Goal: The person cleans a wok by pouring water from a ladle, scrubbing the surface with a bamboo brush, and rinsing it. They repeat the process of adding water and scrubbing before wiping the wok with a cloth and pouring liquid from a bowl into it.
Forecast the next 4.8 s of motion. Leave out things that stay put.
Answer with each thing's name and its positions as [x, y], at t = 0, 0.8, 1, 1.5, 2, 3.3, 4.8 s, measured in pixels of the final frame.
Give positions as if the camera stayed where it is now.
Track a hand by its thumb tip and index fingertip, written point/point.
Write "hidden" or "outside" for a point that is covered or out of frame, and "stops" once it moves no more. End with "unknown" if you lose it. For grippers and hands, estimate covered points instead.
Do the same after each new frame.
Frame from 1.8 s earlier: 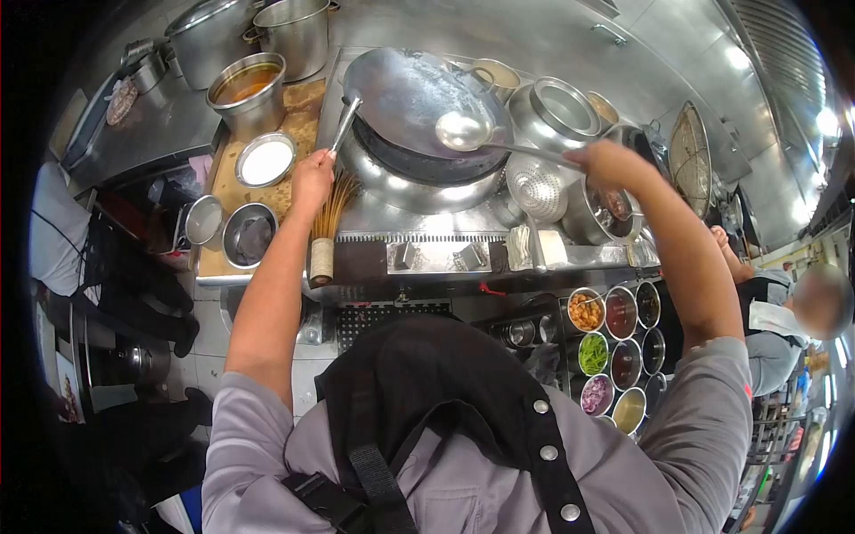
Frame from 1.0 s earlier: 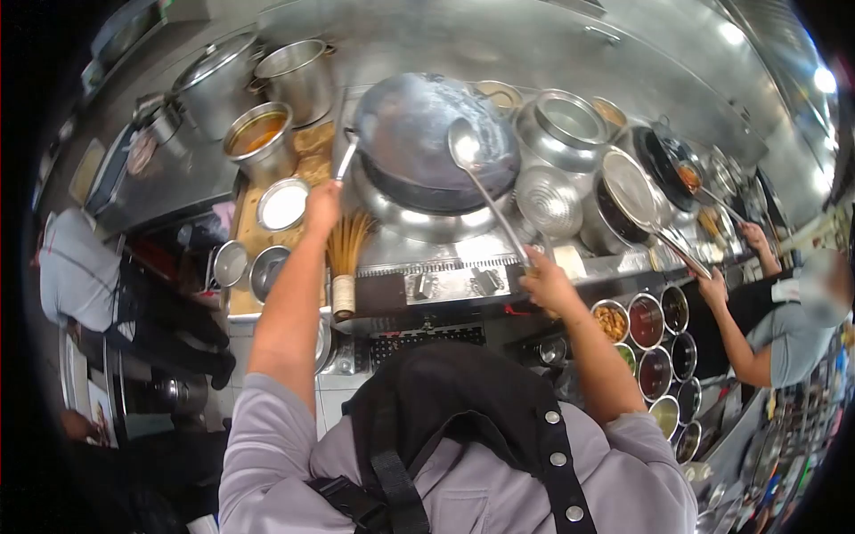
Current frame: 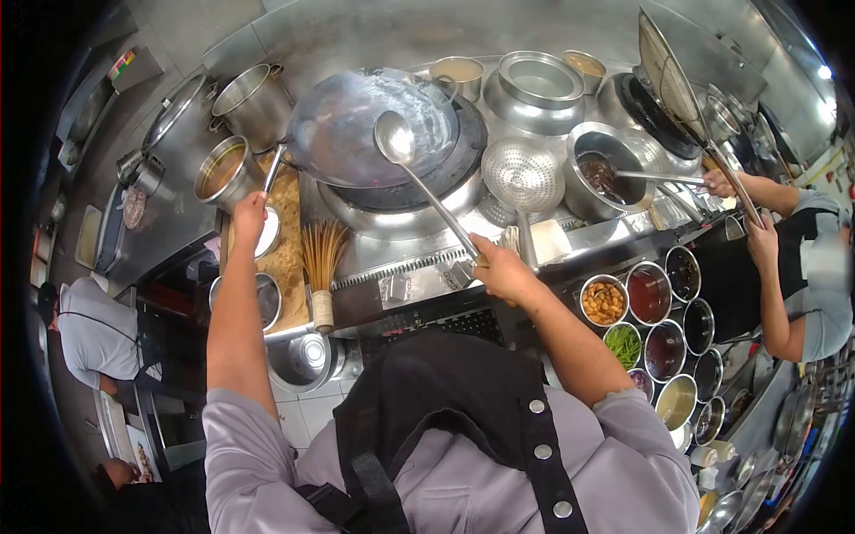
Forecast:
large steel wok: [374, 128] [362, 129] [362, 131] [355, 133] stops
long-handled steel ladle: [427, 191] [442, 178] [463, 148] [454, 112] [459, 131] [470, 103] [436, 154]
metal wok gripper pliers: [272, 171] [270, 162] [272, 162] [270, 164] [269, 164] [365, 198] [371, 198]
left hand: [264, 189]/[268, 195] [261, 181]/[264, 185] [264, 183]/[266, 186] [262, 181]/[263, 186] [261, 181]/[263, 186] [346, 219]/[347, 204] [355, 218]/[356, 213]
right hand: [481, 265]/[475, 232] [484, 242]/[485, 211] [516, 194]/[506, 173] [511, 136]/[511, 133] [531, 150]/[511, 138] [544, 129]/[516, 115] [528, 161]/[502, 144]

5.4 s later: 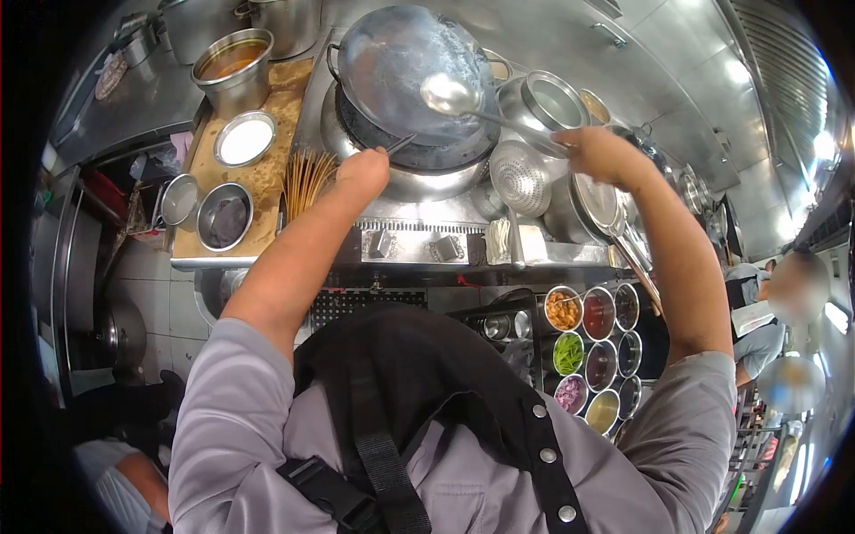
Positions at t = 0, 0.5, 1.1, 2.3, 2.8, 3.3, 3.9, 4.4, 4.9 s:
large steel wok: [412, 73] [411, 74] [410, 73] [412, 73] [412, 73] [416, 72] [431, 72] stops
long-handled steel ladle: [501, 121] [508, 118] [508, 104] [496, 135] [493, 143] [487, 151] [472, 147] [461, 127] [460, 130]
metal wok gripper pliers: [398, 144] [398, 145] [399, 145] [386, 148] [360, 145] [354, 123] [366, 130] [354, 122] [358, 115]
left hand: [375, 161]/[373, 158] [375, 159]/[373, 158] [376, 158]/[374, 157] [365, 164]/[361, 164] [346, 160]/[340, 159] [339, 138]/[333, 139] [352, 141]/[348, 141] [342, 136]/[337, 140] [349, 128]/[343, 142]
right hand: [581, 165]/[557, 139] [570, 143]/[550, 133] [564, 129]/[548, 120] [563, 178]/[547, 154] [565, 184]/[548, 161] [560, 196]/[544, 173] [541, 193]/[523, 168] [532, 186]/[516, 159] [535, 178]/[519, 153]

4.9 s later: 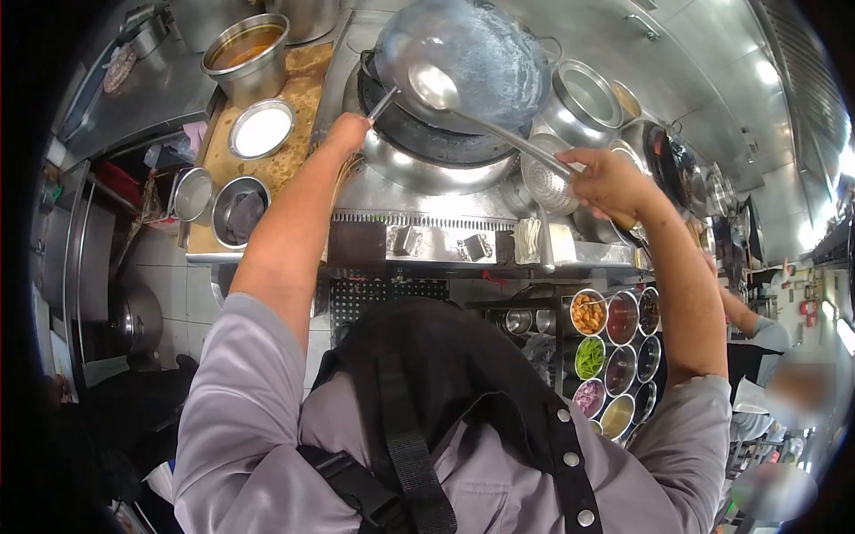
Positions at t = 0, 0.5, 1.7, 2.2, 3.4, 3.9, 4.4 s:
large steel wok: [462, 63] [461, 66] [470, 71] [474, 72] stops
long-handled steel ladle: [497, 131] [496, 121] [500, 129] [497, 125] [537, 116] [550, 124] [516, 116]
metal wok gripper pliers: [382, 105] [437, 133] [437, 142] [441, 143] [469, 153] stops
left hand: [373, 119]/[367, 134] [422, 151]/[415, 155] [424, 159]/[418, 165] [430, 158]/[420, 165] [459, 169]/[447, 175] [470, 171]/[458, 177] [468, 170]/[456, 177]
right hand: [576, 189]/[559, 158] [566, 176]/[551, 148] [587, 171]/[567, 146] [583, 156]/[554, 130] [621, 147]/[591, 124] [641, 149]/[609, 125] [602, 138]/[572, 116]

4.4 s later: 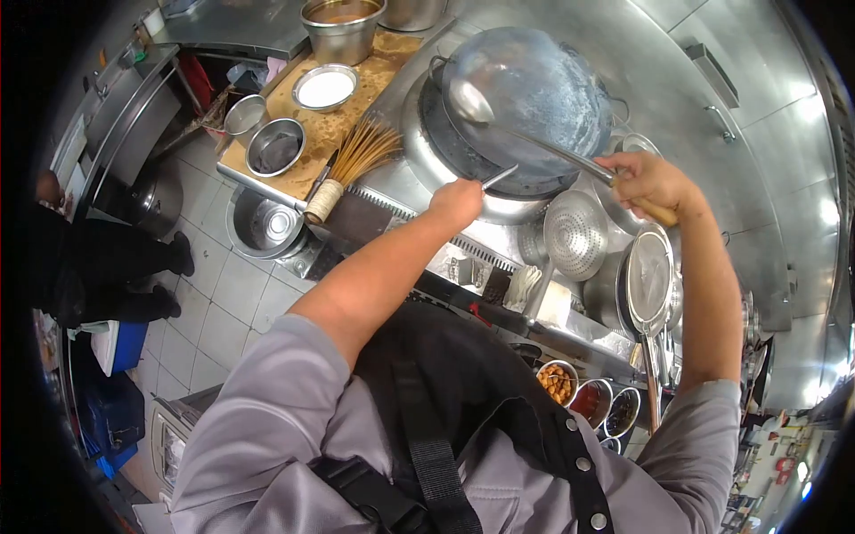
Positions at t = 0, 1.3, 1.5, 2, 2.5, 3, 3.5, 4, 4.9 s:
large steel wok: [526, 104] [512, 94] [509, 101] [505, 97] [522, 97] [508, 88] [519, 95] [520, 92] [525, 97]
long-handled steel ladle: [540, 144] [536, 232] [566, 248] [559, 213] [562, 208] [546, 199] [560, 193] [498, 124] [496, 127]
metal wok gripper pliers: [497, 179] [407, 85] [453, 158] [430, 146] [461, 153] [439, 94] [429, 109] [430, 121] [451, 142]
left hand: [484, 190]/[472, 193] [390, 92]/[382, 105] [426, 175]/[424, 184] [405, 166]/[402, 159] [442, 163]/[439, 160] [421, 108]/[421, 104] [413, 124]/[415, 120] [414, 134]/[416, 131] [434, 153]/[435, 144]
right hand: [620, 191]/[600, 164] [489, 345]/[523, 319] [508, 356]/[543, 332] [544, 328]/[569, 297] [559, 308]/[577, 279] [557, 297]/[571, 267] [578, 293]/[591, 262] [517, 190]/[530, 167] [532, 182]/[533, 159]

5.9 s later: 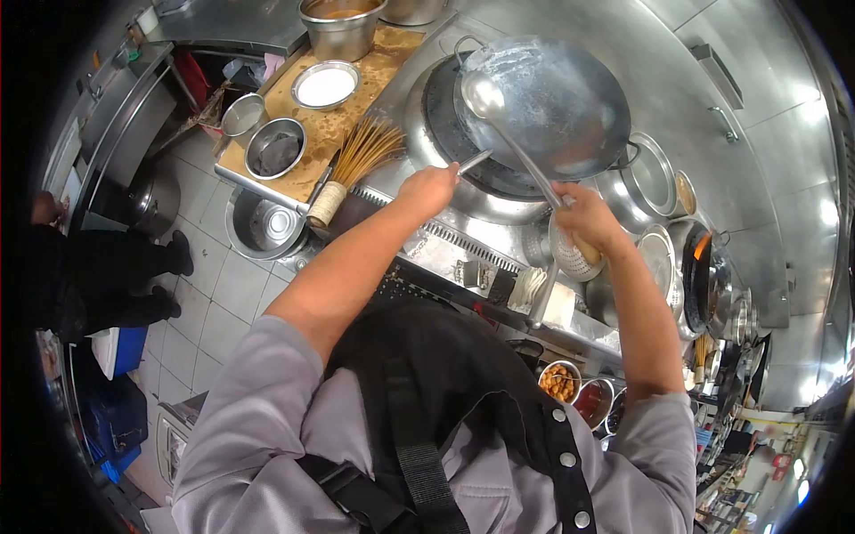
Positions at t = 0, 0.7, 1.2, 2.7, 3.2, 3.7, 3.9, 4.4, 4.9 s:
large steel wok: [542, 108] [543, 111] [546, 113] [546, 112] [540, 109] [530, 97] stops
long-handled steel ladle: [522, 155] [538, 157] [537, 162] [573, 165] [572, 169] [539, 173] [537, 166] [506, 121] [519, 124]
metal wok gripper pliers: [472, 163] [490, 179] [485, 177] [524, 199] [509, 187] [439, 115] [445, 121] [462, 131] [474, 151]
left hand: [456, 178]/[454, 165] [473, 194]/[470, 182] [466, 191]/[463, 182] [518, 205]/[517, 223] [496, 198]/[493, 212] [424, 127]/[416, 122] [428, 135]/[425, 134] [445, 140]/[440, 141] [456, 160]/[452, 162]
right hand: [559, 212]/[557, 184] [576, 223]/[572, 192] [594, 227]/[582, 194] [621, 256]/[618, 220] [614, 257]/[613, 223] [569, 247]/[569, 216] [577, 235]/[577, 205] [543, 179]/[544, 152] [564, 190]/[562, 160]

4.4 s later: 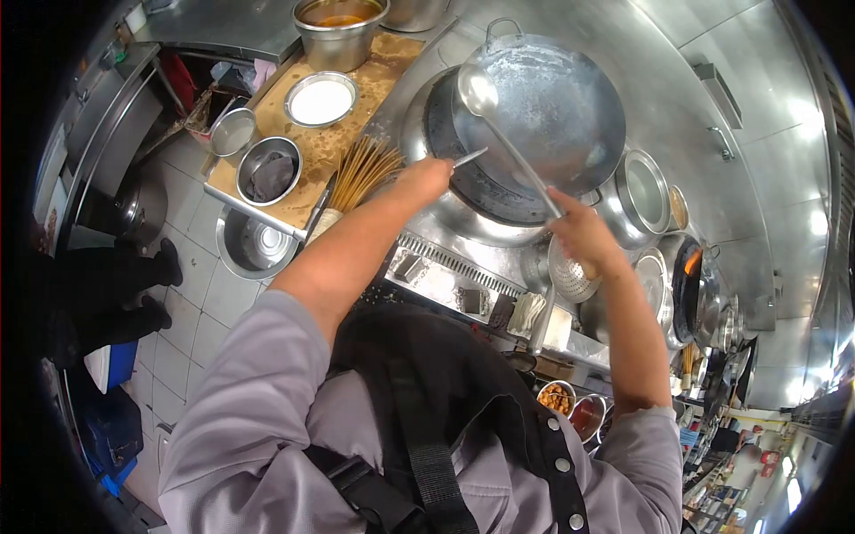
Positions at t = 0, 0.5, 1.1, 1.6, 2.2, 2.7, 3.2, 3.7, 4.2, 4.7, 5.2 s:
large steel wok: [538, 117] [541, 121] [545, 126] [548, 133] [548, 135] [553, 146] [550, 144] [544, 137] stops
long-handled steel ladle: [517, 156] [532, 161] [543, 190] [552, 206] [576, 206] [568, 226] [585, 213] [579, 205] [571, 214] [579, 228] [580, 228]
metal wok gripper pliers: [468, 159] [480, 182] [482, 185] [493, 200] [503, 230] [546, 220] [524, 212] [511, 204] [511, 204] [512, 208] [517, 211]
left hand: [450, 168]/[444, 168] [462, 192]/[457, 191] [463, 198]/[459, 197] [470, 213]/[467, 208] [488, 243]/[480, 238] [535, 236]/[527, 234] [510, 227]/[502, 228] [499, 216]/[489, 219] [500, 216]/[490, 220] [501, 220]/[490, 222] [506, 224]/[495, 227]
right hand: [553, 220]/[553, 190] [573, 234]/[572, 199] [597, 257]/[589, 224] [615, 265]/[604, 233] [630, 267]/[620, 234] [617, 287]/[606, 253] [633, 275]/[626, 241] [632, 266]/[618, 234] [634, 267]/[620, 235] [636, 282]/[620, 247] [648, 279]/[631, 245]

